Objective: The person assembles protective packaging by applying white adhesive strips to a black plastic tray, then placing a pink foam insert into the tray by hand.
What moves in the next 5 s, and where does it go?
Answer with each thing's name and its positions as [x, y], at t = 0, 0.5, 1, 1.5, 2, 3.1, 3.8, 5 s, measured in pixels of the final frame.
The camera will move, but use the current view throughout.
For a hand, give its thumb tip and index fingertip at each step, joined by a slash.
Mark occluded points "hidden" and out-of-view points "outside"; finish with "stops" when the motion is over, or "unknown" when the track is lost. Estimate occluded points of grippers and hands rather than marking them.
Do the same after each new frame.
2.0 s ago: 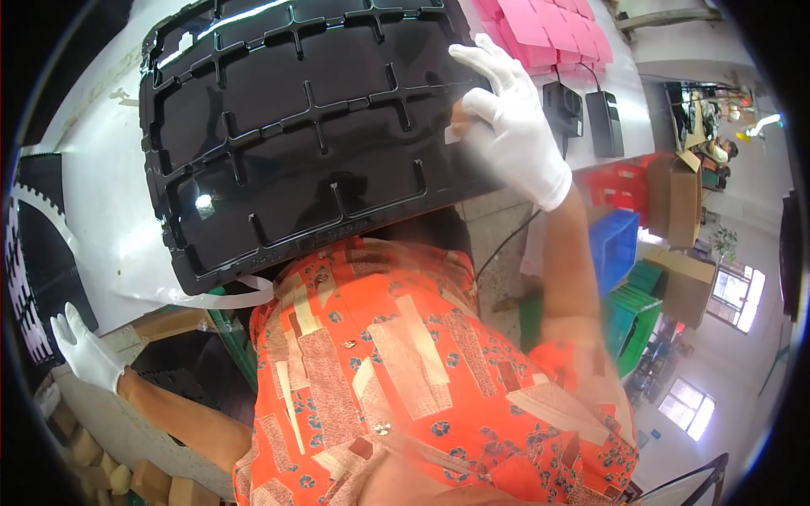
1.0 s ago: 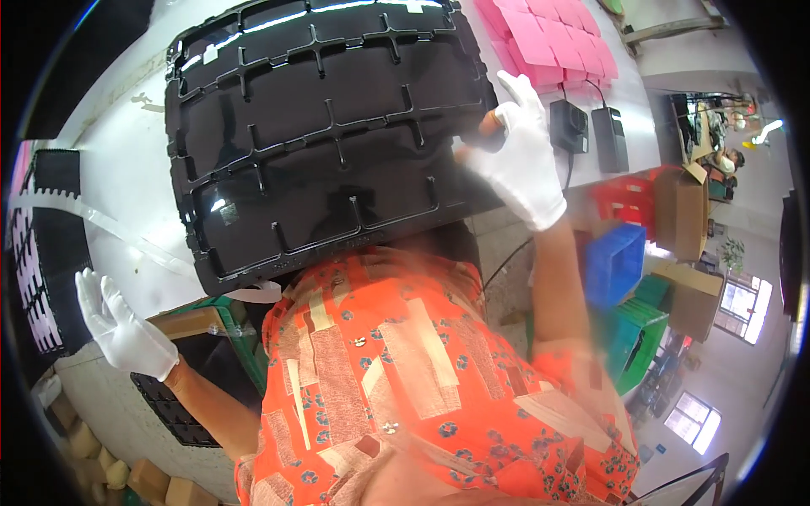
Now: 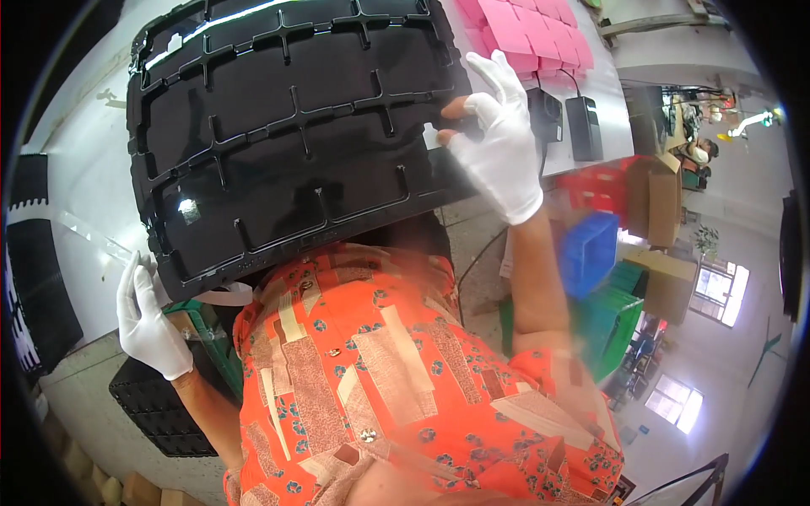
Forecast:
small white adhesive backing strip: [432, 137] [432, 137] [432, 137] [432, 137] [432, 137] [447, 180] hidden hidden
left hand: [137, 273]/[134, 257] [127, 273]/[123, 255] [122, 304]/[99, 283] [215, 275]/[206, 246] [240, 266]/[233, 233] [351, 250]/[349, 202] [271, 171]/[272, 159] [301, 152]/[300, 122]
right hand: [444, 132]/[453, 115] [443, 128]/[442, 123] [454, 138]/[458, 139] [441, 122]/[446, 120] [478, 142]/[478, 142] [467, 181]/[476, 179] outside [343, 127]/[332, 102]

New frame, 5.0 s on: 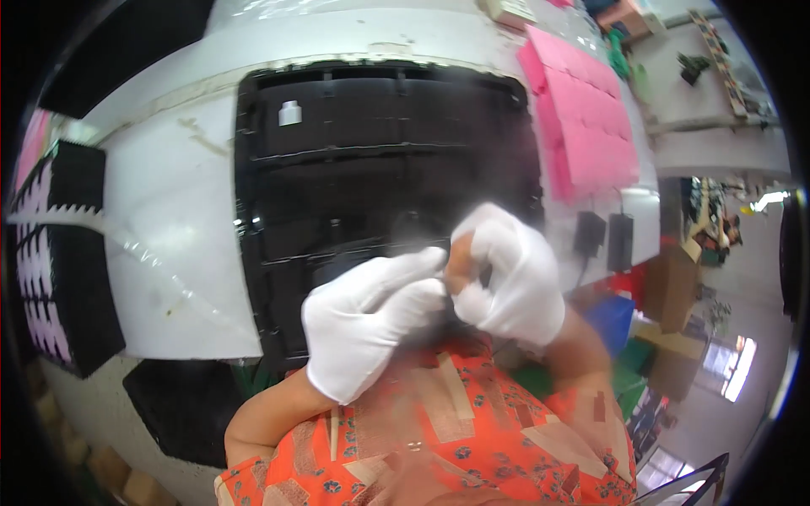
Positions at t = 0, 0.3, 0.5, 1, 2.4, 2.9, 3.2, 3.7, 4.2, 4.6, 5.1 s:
pink foam insert: [585, 111] [585, 111] [585, 111] [585, 111] [585, 111] [585, 111] [585, 111] [585, 111] [588, 115] [557, 189] [471, 240]
left hand: [431, 289]/[427, 255] [349, 272]/[349, 252] [304, 279]/[304, 259] [281, 288]/[281, 266] [249, 286]/[259, 286] [258, 294]/[248, 294] [217, 320]/[199, 308] [103, 361]/[78, 356] [460, 320]/[483, 302] [535, 64]/[536, 92] [555, 299]/[559, 245]
right hand: [460, 268]/[464, 258] [378, 200]/[366, 192] [328, 105]/[323, 96] [317, 99]/[325, 94] [411, 351]/[392, 339] [454, 324]/[447, 317] [484, 325]/[485, 324] [574, 192]/[579, 188] [618, 160]/[619, 154] [543, 321]/[556, 327] [613, 241]/[592, 204]

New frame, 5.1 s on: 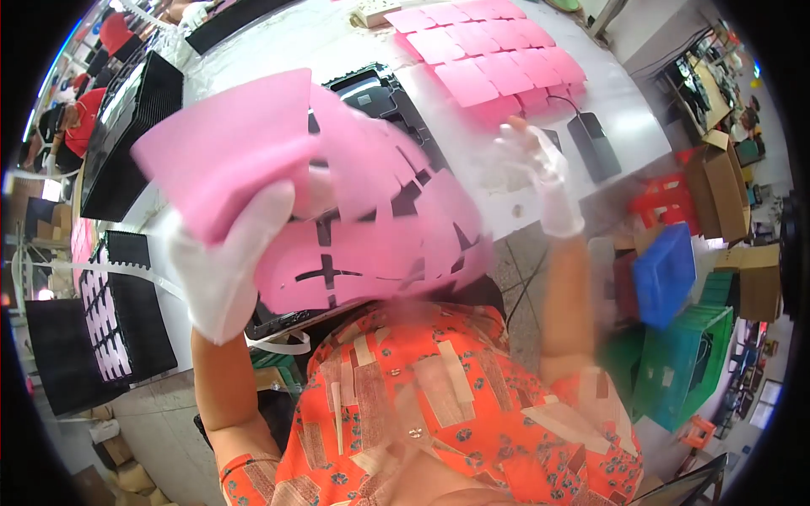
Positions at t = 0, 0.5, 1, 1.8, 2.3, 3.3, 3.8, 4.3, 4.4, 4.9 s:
pink foam insert: [342, 196] [356, 315] [326, 246] [337, 205] [333, 202] [331, 195] [330, 197] [330, 202] stops
left hand: [281, 186]/[289, 154] [255, 441]/[281, 396] [192, 275]/[193, 259] [213, 180]/[210, 179] [209, 176]/[206, 173] [201, 176]/[203, 167] [206, 178]/[203, 177] [214, 177]/[212, 181] [218, 179]/[217, 184] [220, 175]/[217, 186]
right hand: [532, 136]/[512, 119] [490, 120]/[398, 161] [438, 149]/[431, 146] [385, 92]/[390, 89] [389, 87]/[402, 88] [383, 80]/[394, 84] [391, 81]/[401, 87] [388, 90]/[401, 96] [390, 94]/[400, 97] [393, 97]/[408, 100]

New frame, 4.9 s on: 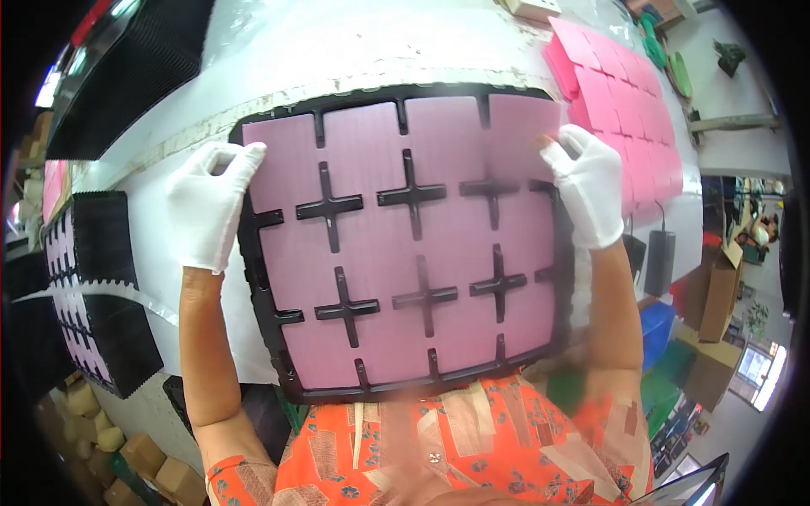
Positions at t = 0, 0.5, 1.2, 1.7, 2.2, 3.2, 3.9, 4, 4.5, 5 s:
left hand: [257, 149]/[247, 160] [267, 158]/[252, 169] [272, 156]/[251, 172] [227, 149]/[207, 165] [215, 199]/[205, 189] [290, 229]/[254, 153] [234, 254]/[217, 174] [265, 250]/[238, 175] [295, 241]/[250, 157] [265, 240]/[235, 168]
right hand: [538, 140]/[548, 149] [543, 135]/[564, 153] [542, 133]/[563, 151] [549, 134]/[567, 149] [572, 150]/[583, 150] [539, 161]/[535, 125] [578, 189]/[569, 152] [560, 198]/[565, 160] [492, 198]/[514, 138] [502, 214]/[522, 150]

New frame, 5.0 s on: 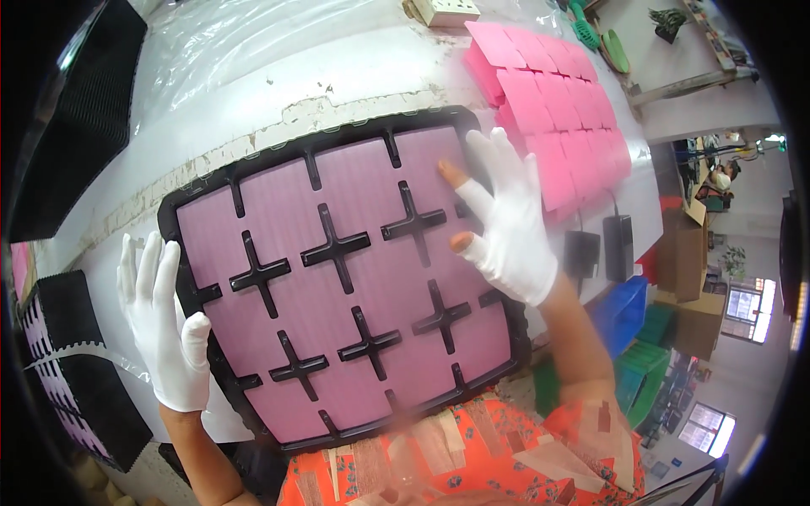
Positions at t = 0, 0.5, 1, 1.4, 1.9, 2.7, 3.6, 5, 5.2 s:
left hand: [208, 315]/[170, 244] [167, 305]/[151, 265] [235, 293]/[189, 237] [257, 298]/[216, 236] [249, 296]/[201, 240] [264, 281]/[215, 226] [239, 344]/[258, 307] [303, 431]/[299, 404] [309, 436]/[302, 413]
right hand: [434, 244]/[449, 170] [442, 233]/[463, 152] [439, 227]/[458, 149] [437, 232]/[460, 156] [429, 236]/[453, 174] [426, 215]/[444, 168] [484, 263]/[462, 256] [513, 343]/[485, 322] [524, 339]/[493, 318]

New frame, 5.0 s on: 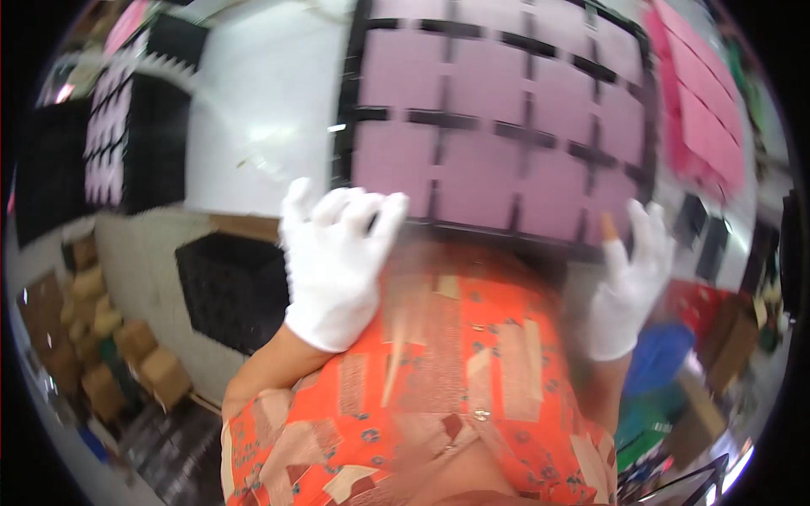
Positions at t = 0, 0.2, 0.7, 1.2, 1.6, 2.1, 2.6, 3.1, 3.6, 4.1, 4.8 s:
black plastic tray: [509, 91] [509, 91] [509, 91] [509, 91] [509, 91] [509, 91] [509, 91] [521, 80] [459, 41] [125, 232] [121, 125]
pink foam insert: [509, 91] [509, 91] [509, 91] [509, 91] [509, 91] [509, 91] [509, 91] [521, 80] [459, 41] [125, 232] [121, 125]
left hand: [372, 244]/[392, 204] [377, 253]/[390, 215] [362, 229]/[375, 184] [352, 213]/[380, 162] [361, 220]/[382, 169] [350, 241]/[372, 189] [327, 191]/[329, 157] [339, 193]/[333, 167] [238, 223]/[257, 182] [162, 345]/[157, 317] [75, 226]/[92, 206]
right hand: [621, 257]/[610, 216] [630, 261]/[616, 217] [627, 260]/[610, 212] [626, 257]/[611, 208] [624, 251]/[611, 206] [600, 254]/[593, 221] [631, 235]/[637, 218] [691, 212]/[678, 192] [739, 240]/[698, 162] [139, 291]/[156, 222] [122, 127]/[164, 126]

